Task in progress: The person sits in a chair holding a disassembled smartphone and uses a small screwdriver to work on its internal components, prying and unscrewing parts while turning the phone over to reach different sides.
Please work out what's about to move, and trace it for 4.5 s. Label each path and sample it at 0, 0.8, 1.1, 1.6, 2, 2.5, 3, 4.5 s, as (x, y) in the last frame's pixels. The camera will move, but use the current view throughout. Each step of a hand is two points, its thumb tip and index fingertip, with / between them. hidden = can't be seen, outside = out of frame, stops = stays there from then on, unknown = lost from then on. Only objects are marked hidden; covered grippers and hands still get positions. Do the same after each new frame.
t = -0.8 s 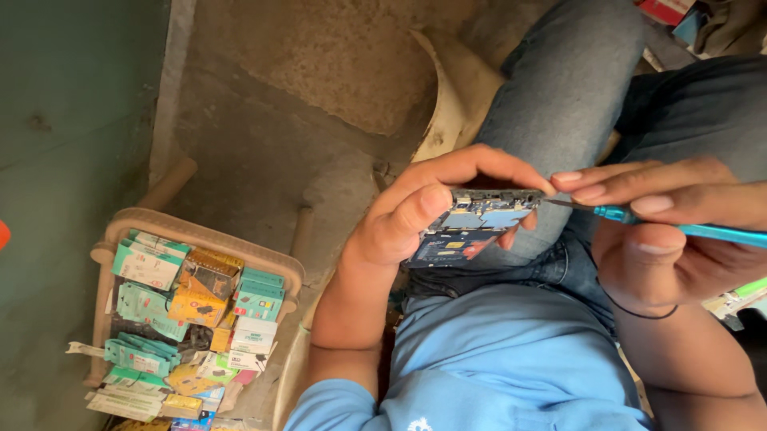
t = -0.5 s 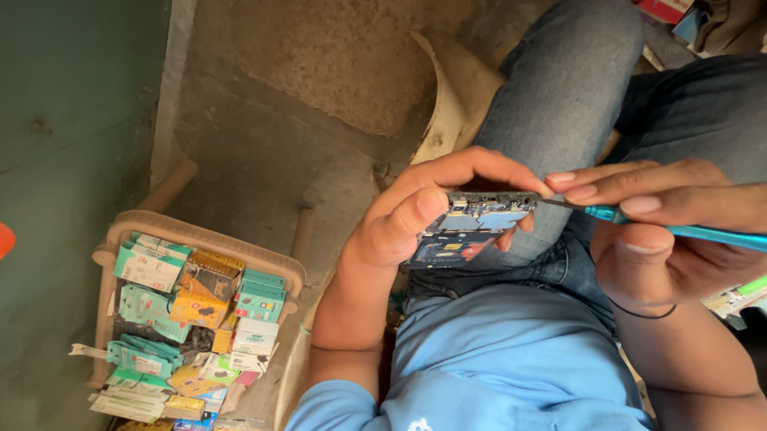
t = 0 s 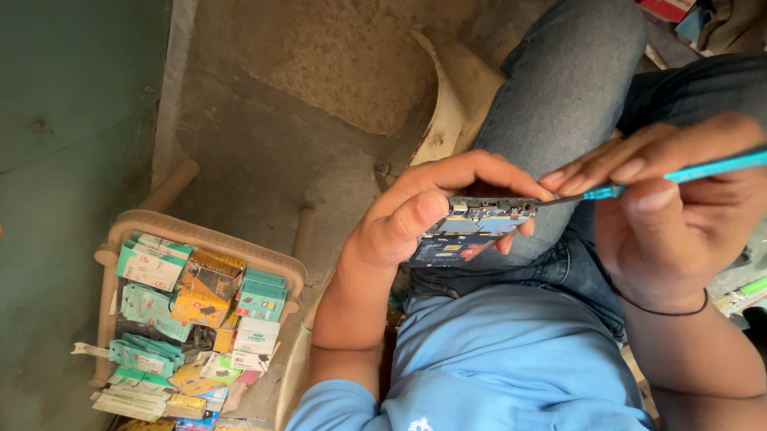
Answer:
disassembled smartphone: (473, 229) (472, 225) (472, 228) (486, 241) (497, 255) (504, 260) (500, 241) (495, 217)
small turquoise screwdriver: (668, 178) (646, 137) (650, 141) (621, 302) (615, 321) (622, 324) (612, 299) (613, 278)
left hand: (424, 198)/(521, 194) (419, 191)/(521, 190) (422, 224)/(521, 194) (447, 261)/(535, 201) (449, 272)/(544, 220) (464, 284)/(551, 225) (469, 264)/(545, 205) (447, 212)/(538, 188)
right hand: (655, 195)/(640, 174) (639, 161)/(607, 179) (658, 158)/(617, 181) (514, 271)/(546, 228) (531, 278)/(555, 257) (549, 286)/(565, 255) (534, 250)/(561, 232) (536, 240)/(561, 213)

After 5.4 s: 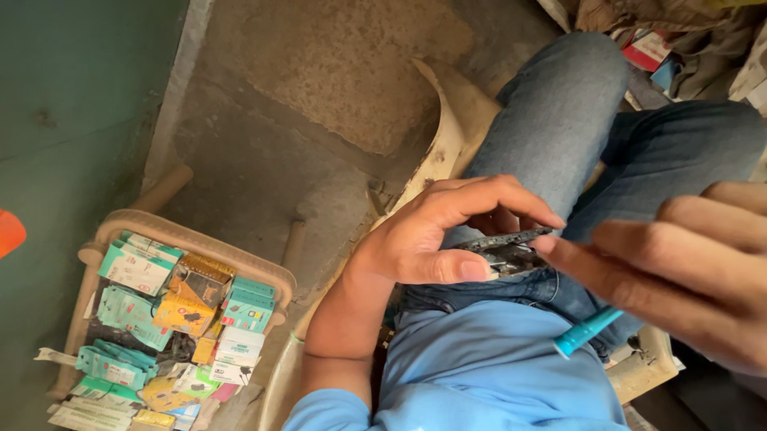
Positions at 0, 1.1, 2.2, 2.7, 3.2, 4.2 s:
disassembled smartphone: (503, 253) (518, 254) (524, 251) (528, 258) (517, 281) (503, 219)
small turquoise screwdriver: (609, 315) (652, 272) (653, 271) (666, 294) (652, 338) (647, 175)
left hand: (479, 269)/(535, 226) (497, 271)/(547, 228) (487, 249)/(554, 220) (505, 290)/(564, 224) (478, 315)/(562, 246) (495, 156)/(550, 176)
right hand: (617, 299)/(558, 255) (575, 271)/(571, 242) (585, 263)/(571, 240) (595, 277)/(589, 250) (591, 319)/(570, 293) (573, 188)/(573, 170)

